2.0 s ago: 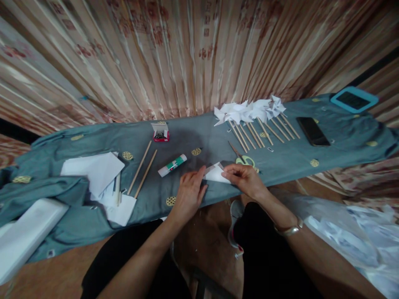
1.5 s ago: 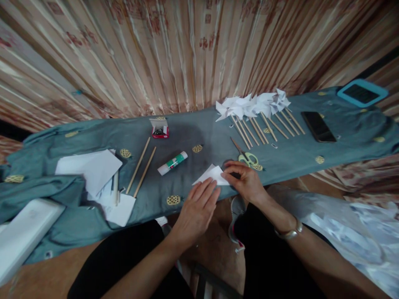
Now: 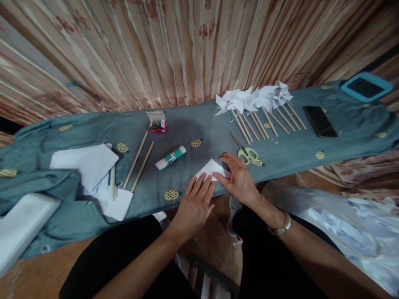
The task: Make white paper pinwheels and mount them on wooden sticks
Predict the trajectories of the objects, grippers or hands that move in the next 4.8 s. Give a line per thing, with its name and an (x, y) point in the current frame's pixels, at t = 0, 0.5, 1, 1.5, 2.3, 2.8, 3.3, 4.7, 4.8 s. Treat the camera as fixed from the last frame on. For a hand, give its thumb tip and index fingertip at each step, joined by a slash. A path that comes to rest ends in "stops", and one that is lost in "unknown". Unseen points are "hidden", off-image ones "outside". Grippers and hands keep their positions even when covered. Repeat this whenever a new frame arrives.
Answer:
white paper square: (211, 170) (213, 171) (213, 172) (212, 173) (211, 175) (215, 183) (210, 180) (203, 175) (203, 175)
left hand: (213, 203)/(215, 183) (211, 202)/(215, 184) (200, 205)/(207, 188) (201, 205)/(207, 189) (207, 192)/(214, 186) (208, 197)/(213, 193) (200, 191)/(202, 179) (213, 206)/(213, 183) (212, 206)/(213, 182)
right hand: (214, 172)/(218, 160) (234, 176)/(233, 164) (239, 177)/(233, 167) (226, 175)/(227, 175) (228, 187)/(215, 186) (231, 187)/(222, 183) (223, 180)/(224, 182) (216, 176)/(216, 173) (216, 176)/(217, 173)

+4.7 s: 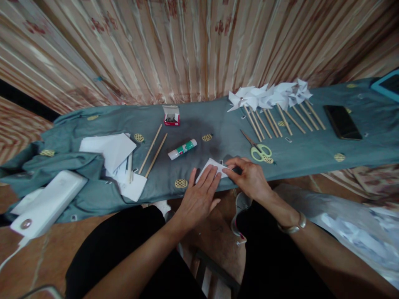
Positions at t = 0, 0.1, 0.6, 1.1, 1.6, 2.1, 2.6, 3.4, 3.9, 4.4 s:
white paper square: (212, 167) (212, 167) (212, 167) (214, 167) (214, 167) (213, 171) (212, 171) (222, 173) (228, 177) (242, 206)
left hand: (219, 198)/(221, 175) (219, 198)/(221, 174) (219, 196)/(220, 173) (219, 197)/(218, 173) (219, 196)/(218, 172) (197, 200)/(200, 178) (195, 203)/(197, 180) (197, 179)/(210, 178) (213, 178)/(212, 174) (231, 196)/(224, 187)
right hand: (225, 169)/(225, 166) (225, 169)/(225, 166) (224, 167)/(225, 166) (220, 171)/(222, 164) (222, 174)/(222, 162) (238, 173)/(234, 162) (234, 171)/(228, 169) (248, 182)/(245, 177) (256, 184)/(247, 176) (258, 191)/(245, 182)

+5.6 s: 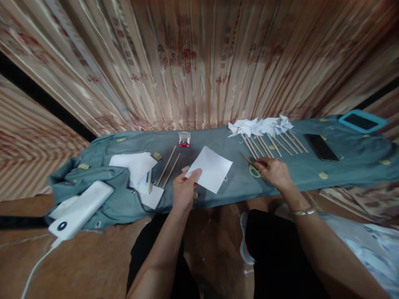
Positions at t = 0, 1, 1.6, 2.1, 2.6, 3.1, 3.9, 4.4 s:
white paper square: (209, 169) (203, 149) (211, 146) (204, 144) (208, 144) (212, 145) (213, 146) (215, 148)
green-handled scissors: (252, 165) (230, 184) (229, 183) (226, 179) (229, 183) (228, 179) stops
left hand: (204, 169)/(201, 168) (199, 151)/(195, 152) (206, 150)/(202, 154) (201, 147)/(198, 150) (204, 148)/(201, 150) (206, 150)/(204, 152) stops
right hand: (257, 164)/(257, 163) (236, 184)/(224, 184) (233, 183)/(226, 181) (233, 182)/(221, 182) (232, 189)/(223, 180) (231, 186)/(223, 178) stops

